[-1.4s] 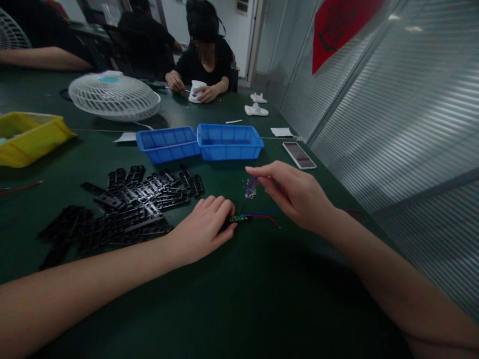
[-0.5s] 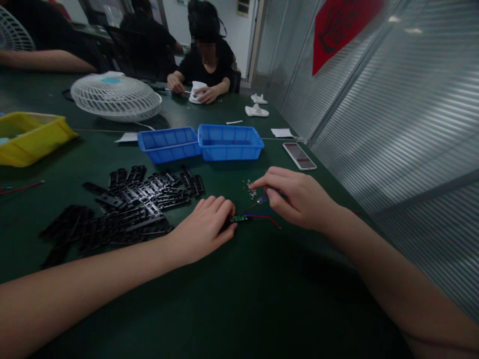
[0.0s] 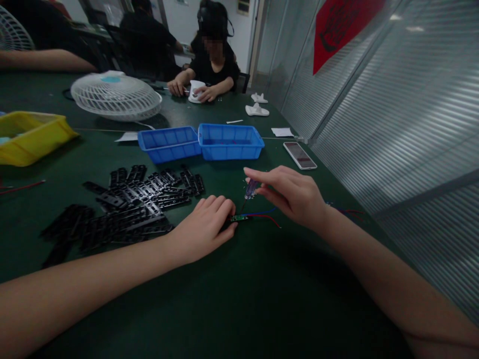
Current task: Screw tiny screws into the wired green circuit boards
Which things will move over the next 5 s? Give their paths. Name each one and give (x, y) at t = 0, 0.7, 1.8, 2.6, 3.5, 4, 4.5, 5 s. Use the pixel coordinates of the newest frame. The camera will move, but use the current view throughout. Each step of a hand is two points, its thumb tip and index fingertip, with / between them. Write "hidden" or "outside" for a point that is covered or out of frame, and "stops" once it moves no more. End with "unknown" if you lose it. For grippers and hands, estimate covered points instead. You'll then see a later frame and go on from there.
small screwdriver with translucent purple handle: (249, 192) (261, 201) (256, 198) (253, 193) (258, 202) (256, 201) (258, 206) (254, 203)
right hand: (263, 194)/(248, 175) (264, 184)/(276, 196) (264, 187)/(265, 184) (266, 189)/(258, 179) (261, 191)/(270, 200) (265, 196)/(267, 189) (258, 192)/(270, 201) (246, 216)/(249, 207)

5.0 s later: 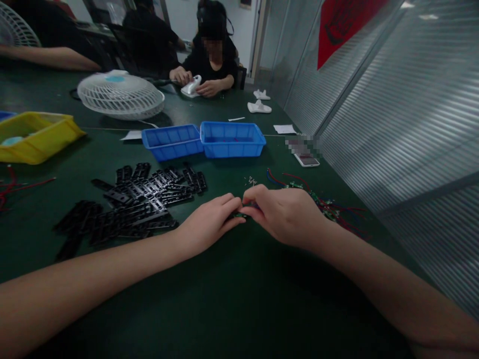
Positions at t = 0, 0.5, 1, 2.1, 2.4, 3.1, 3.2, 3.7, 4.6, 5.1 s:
small screwdriver with translucent purple handle: (255, 200) (250, 197) (273, 175) (261, 190) (260, 193) (260, 194) (262, 192) (253, 196) (258, 201) (254, 194)
right hand: (246, 212)/(250, 203) (242, 202)/(244, 200) (277, 158)/(276, 189) (261, 177)/(266, 202) (259, 180)/(265, 204) (260, 182)/(265, 207) (262, 181)/(266, 205) (259, 186)/(256, 189) (256, 201)/(261, 188) (265, 190)/(258, 181)

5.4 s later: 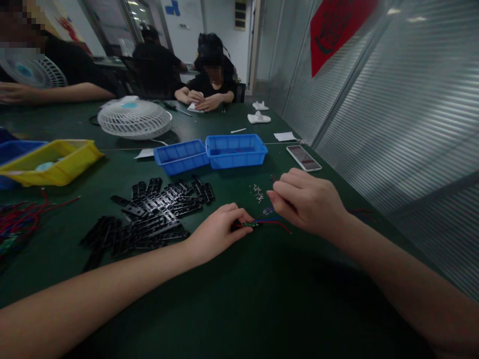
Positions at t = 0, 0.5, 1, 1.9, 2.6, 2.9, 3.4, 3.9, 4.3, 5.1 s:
small screwdriver with translucent purple handle: (267, 211) (263, 203) (265, 201) (265, 206) (265, 205) (269, 214) (266, 215) (266, 204) (263, 198) (270, 204)
right hand: (270, 195)/(279, 200) (272, 199)/(263, 190) (275, 195)/(275, 190) (266, 203)/(270, 199) (266, 200)/(274, 197) (266, 205)/(270, 205) (260, 209)/(270, 207) (270, 201)/(264, 191) (273, 192)/(265, 188) (276, 193)/(255, 195)

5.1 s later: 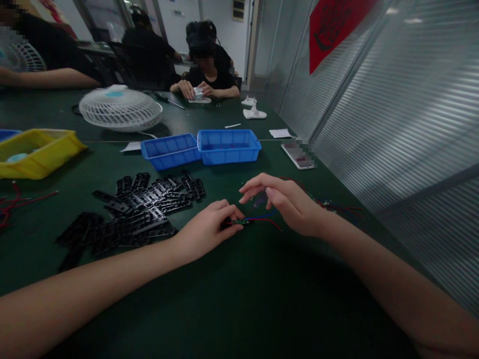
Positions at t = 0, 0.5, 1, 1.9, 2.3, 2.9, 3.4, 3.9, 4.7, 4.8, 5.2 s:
small screwdriver with translucent purple handle: (258, 201) (257, 212) (254, 210) (253, 210) (257, 210) (257, 215) (257, 214) (257, 213) (253, 212) (252, 213) (262, 209)
black plastic strip: (230, 223) (229, 223) (229, 223) (230, 225) (229, 225) (236, 225) (226, 222) (228, 225) (241, 225) stops
left hand: (240, 227)/(241, 222) (240, 227)/(240, 223) (240, 228)/(242, 222) (235, 229)/(238, 219) (234, 230)/(234, 223) (238, 220)/(231, 223) (237, 220)/(233, 223) (234, 229)/(234, 228) stops
right hand: (264, 191)/(244, 193) (251, 202)/(265, 209) (258, 197)/(250, 195) (252, 202)/(255, 204) (258, 202)/(257, 198) (248, 211)/(263, 210) (251, 219)/(256, 215) (260, 205)/(252, 196) (258, 204)/(251, 196) (255, 205)/(250, 201) (253, 206)/(265, 203)

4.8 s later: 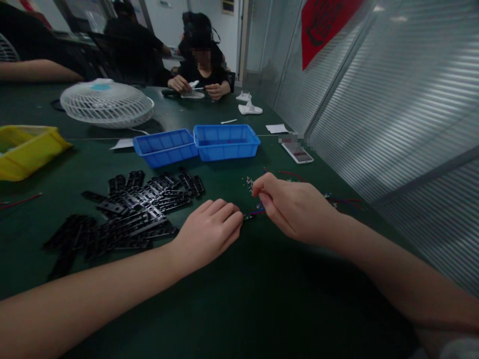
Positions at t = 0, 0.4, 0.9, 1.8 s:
small screwdriver with translucent purple handle: (260, 207) (268, 203) stops
right hand: (263, 199)/(256, 195) (260, 199)/(271, 197) (262, 195)/(267, 196) (268, 191)/(265, 191)

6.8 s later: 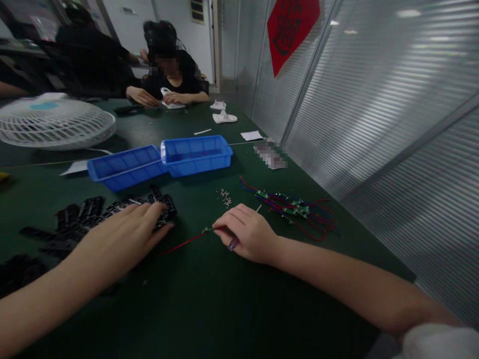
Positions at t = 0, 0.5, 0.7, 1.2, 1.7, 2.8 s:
small screwdriver with translucent purple handle: (237, 239) (248, 239) (248, 241) (247, 259) (244, 260) (242, 245)
green circuit board with red and blue wires: (209, 229) (222, 230) (219, 234) (211, 248) (206, 255) (209, 240)
black plastic strip: (168, 207) (182, 216) (187, 217) (197, 236) (197, 242) (207, 245)
left hand: (171, 226)/(167, 213) (181, 238)/(179, 221) (178, 230)/(184, 211) (203, 243)/(196, 240) (198, 232)/(199, 232) (200, 251)/(203, 243)
right hand: (221, 234)/(218, 227) (233, 234)/(226, 228) (233, 238)/(225, 233) (228, 252)/(220, 248) (225, 254)/(216, 251) (224, 244)/(214, 237)

